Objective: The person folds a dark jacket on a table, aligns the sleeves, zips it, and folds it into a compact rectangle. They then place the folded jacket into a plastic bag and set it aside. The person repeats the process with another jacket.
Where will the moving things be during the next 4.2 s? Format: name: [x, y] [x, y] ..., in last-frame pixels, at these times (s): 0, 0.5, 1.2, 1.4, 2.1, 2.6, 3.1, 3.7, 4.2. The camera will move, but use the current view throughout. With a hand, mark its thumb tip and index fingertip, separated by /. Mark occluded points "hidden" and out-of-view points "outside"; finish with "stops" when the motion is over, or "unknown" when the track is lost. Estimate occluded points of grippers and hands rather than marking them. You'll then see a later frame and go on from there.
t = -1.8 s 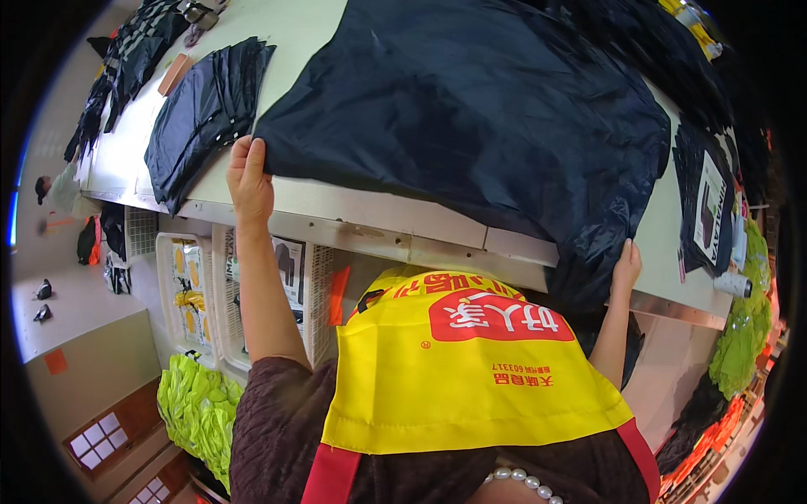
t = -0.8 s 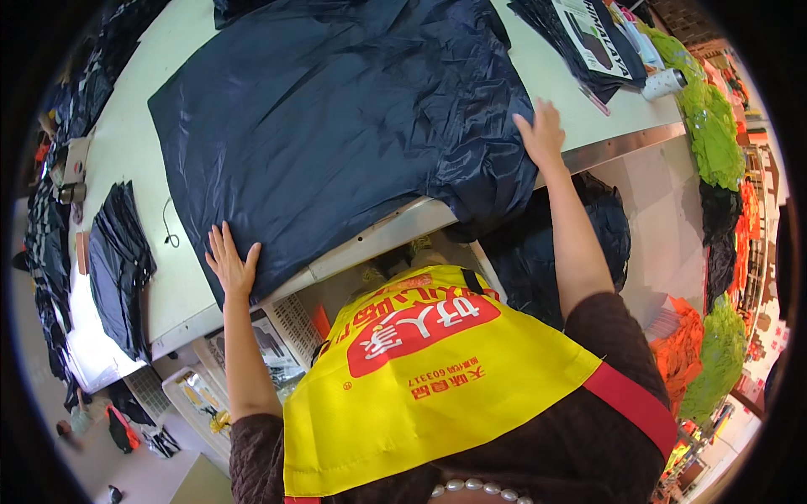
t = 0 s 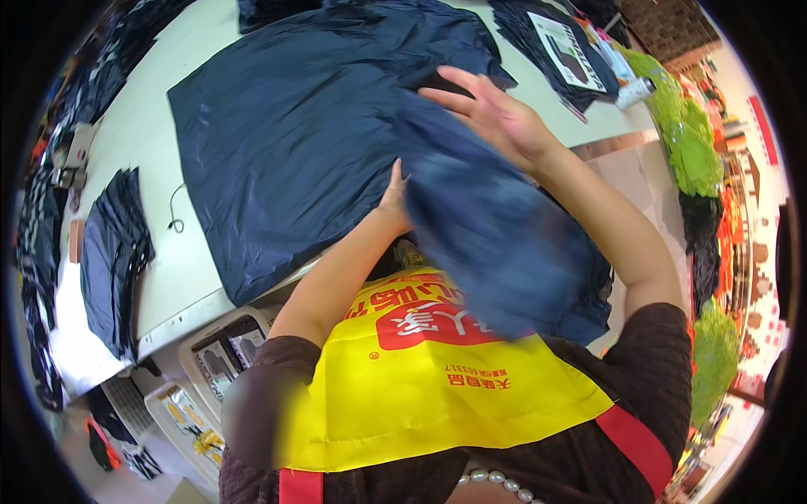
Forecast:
dark navy hooded jacket: [340, 132] [330, 126] [330, 134] [321, 132] [320, 136] [323, 133] [325, 139] [335, 153] [342, 146]
left hand: [441, 212]/[446, 181] [241, 263]/[226, 252] [225, 277]/[230, 281] [203, 245]/[202, 240] [198, 228]/[205, 228] [194, 233]/[205, 238] [251, 299]/[242, 268] [211, 318]/[215, 314] [282, 246]/[253, 219]
right hand: [475, 83]/[442, 83] [426, 200]/[426, 158] [464, 97]/[468, 90] [422, 176]/[409, 140] [419, 197]/[401, 162] [420, 197]/[401, 163] [463, 174]/[434, 156] [468, 159]/[462, 155] [435, 189]/[432, 145]

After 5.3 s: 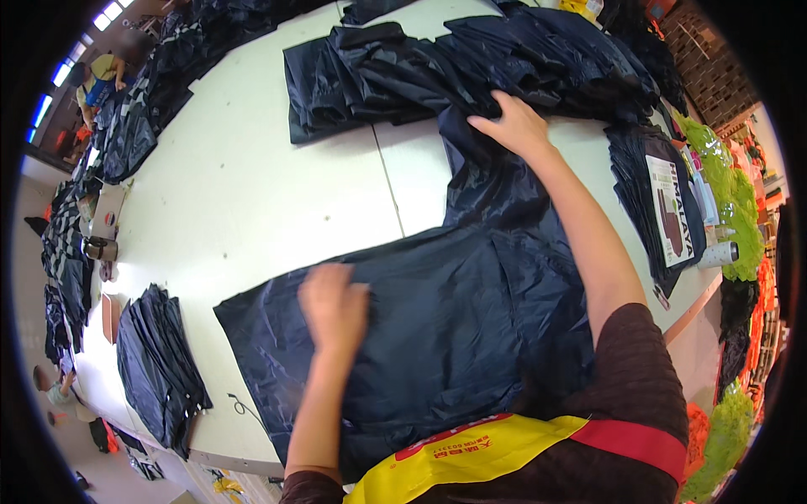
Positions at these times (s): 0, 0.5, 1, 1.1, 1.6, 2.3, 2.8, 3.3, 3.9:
dark navy hooded jacket: [422, 321] [430, 339] [428, 350] [420, 364] [405, 368] [405, 361] [396, 358] [396, 356] [409, 426]
left hand: [359, 291]/[346, 272] [488, 264]/[481, 223] [399, 378]/[397, 358] [355, 392]/[345, 381] [232, 380]/[230, 374] [211, 340]/[217, 332] [230, 330]/[228, 335] [241, 325]/[234, 313] [276, 449]/[274, 447]
right hand: [475, 118]/[498, 95] [553, 31]/[542, 30] [484, 337]/[474, 318] [535, 304]/[525, 273] [551, 272]/[534, 252] [438, 221]/[441, 217] [444, 292]/[452, 241] [488, 256]/[481, 234] [538, 386]/[517, 383]

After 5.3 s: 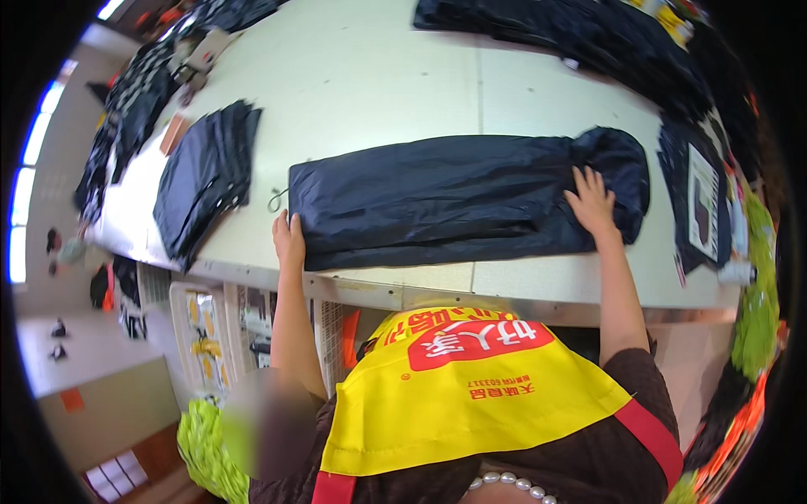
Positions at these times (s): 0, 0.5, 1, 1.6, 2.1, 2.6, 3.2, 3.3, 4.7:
dark navy hooded jacket: [460, 199] [460, 194] [506, 187] [491, 188] [493, 194] [541, 193] [541, 193] [541, 193] [440, 169]
folded dark navy trousers: hidden hidden outside outside outside [431, 162] [423, 195] [430, 185] hidden
left hand: [300, 216]/[289, 213] [315, 212]/[315, 211] [408, 184]/[399, 178] [416, 213]/[393, 180] [415, 210]/[392, 176] [432, 229]/[434, 211] [443, 286]/[453, 258] [449, 270]/[455, 236] [418, 247]/[424, 218]
right hand: [572, 193]/[580, 170] [367, 225]/[355, 206] [389, 262]/[394, 256] [432, 41]/[455, 13] outside [519, 191]/[495, 178] [496, 221]/[487, 212] [502, 220]/[490, 210] [409, 267]/[385, 257]

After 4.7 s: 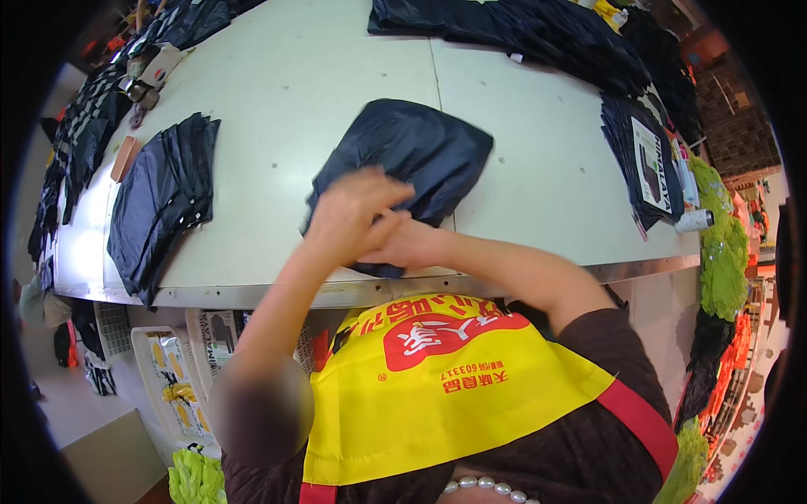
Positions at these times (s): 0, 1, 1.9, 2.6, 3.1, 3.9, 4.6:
dark navy hooded jacket: [410, 157] [391, 194] [414, 174] [577, 201] [530, 186] [467, 216] [479, 231]
dark navy zip pouch: [154, 202] [154, 202] [154, 202] [315, 192] [382, 189] [349, 151] [415, 124]
left hand: [401, 232]/[403, 204] [355, 251]/[368, 211] [300, 152]/[308, 140] [380, 229]/[382, 215] [408, 239]/[401, 222] [402, 219]/[415, 205] [410, 255]/[411, 232]
right hand: [387, 260]/[361, 254] [410, 168]/[427, 153] [430, 207]/[433, 162] [573, 206]/[588, 184] [533, 213]/[543, 165] [451, 222]/[458, 172] [464, 198]/[442, 185]

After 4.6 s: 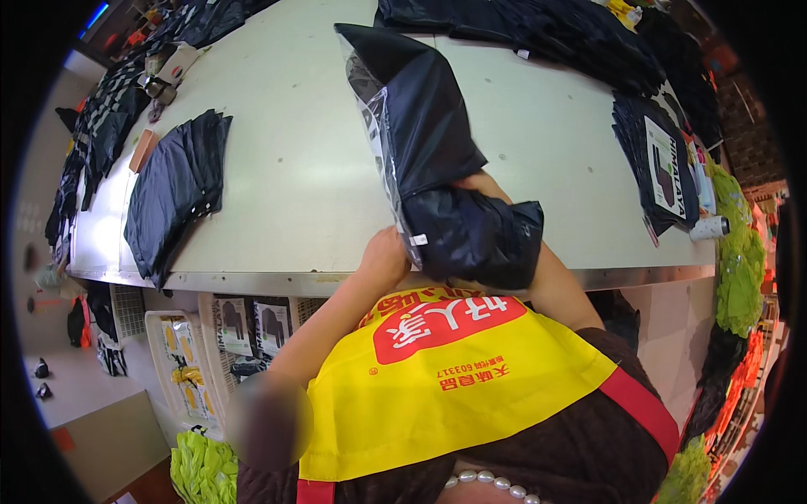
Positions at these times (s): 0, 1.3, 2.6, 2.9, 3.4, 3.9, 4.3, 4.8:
dark navy hooded jacket: [467, 227] [484, 184] [470, 216] [452, 210] [455, 168] [426, 196] [415, 189] [400, 156]
dark navy zip pouch: [416, 120] [450, 106] [420, 115] [417, 115] [407, 107] [411, 128] [418, 120] [412, 105]
left hand: [403, 248]/[406, 226] [427, 223]/[421, 221] [470, 139]/[453, 139] [457, 158]/[441, 161] [431, 142]/[422, 140] [373, 180]/[373, 138] [378, 150]/[368, 129] [413, 201]/[415, 194]
right hand: [449, 192]/[432, 179] [448, 125]/[446, 114] [442, 160]/[440, 156] [428, 124]/[431, 114] [390, 130]/[395, 111] [436, 152]/[439, 141] [428, 210]/[401, 180] [424, 162]/[403, 132]

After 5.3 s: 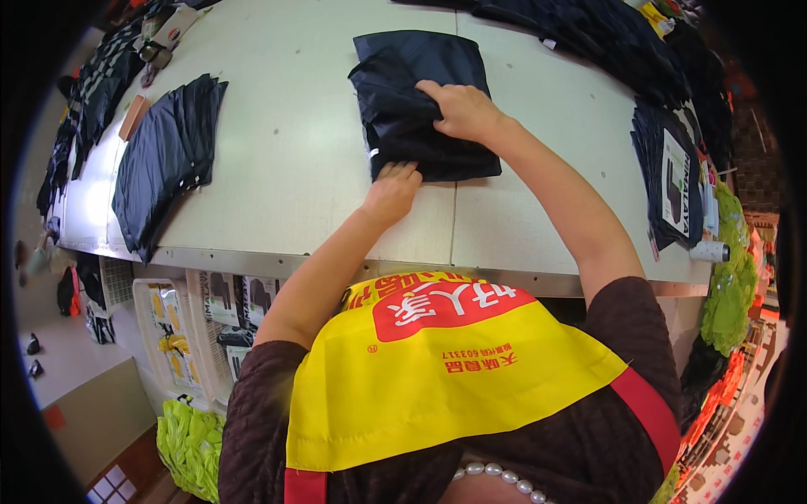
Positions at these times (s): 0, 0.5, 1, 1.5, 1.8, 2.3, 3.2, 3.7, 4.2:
dark navy hooded jacket: [416, 123] [396, 122] [387, 143] [386, 153] [372, 164] [350, 150] [376, 158] hidden hidden
dark navy zip pouch: [429, 73] [433, 78] [418, 102] [403, 108] [400, 114] [394, 113] [407, 130] [409, 130] [422, 129]
left hand: [415, 185]/[414, 179] [412, 166]/[402, 167] [376, 193]/[376, 191] [400, 206]/[394, 197] [391, 207]/[387, 200] [426, 216]/[419, 208] [434, 208]/[432, 202] [385, 191]/[367, 183] [411, 172]/[406, 167]
right hand: [438, 122]/[421, 86] [424, 130]/[410, 85] [419, 172]/[383, 158] [408, 178]/[390, 164] [394, 190]/[382, 176] [358, 168]/[360, 163] [408, 183]/[401, 174] [391, 161]/[397, 150] [440, 160]/[439, 153]

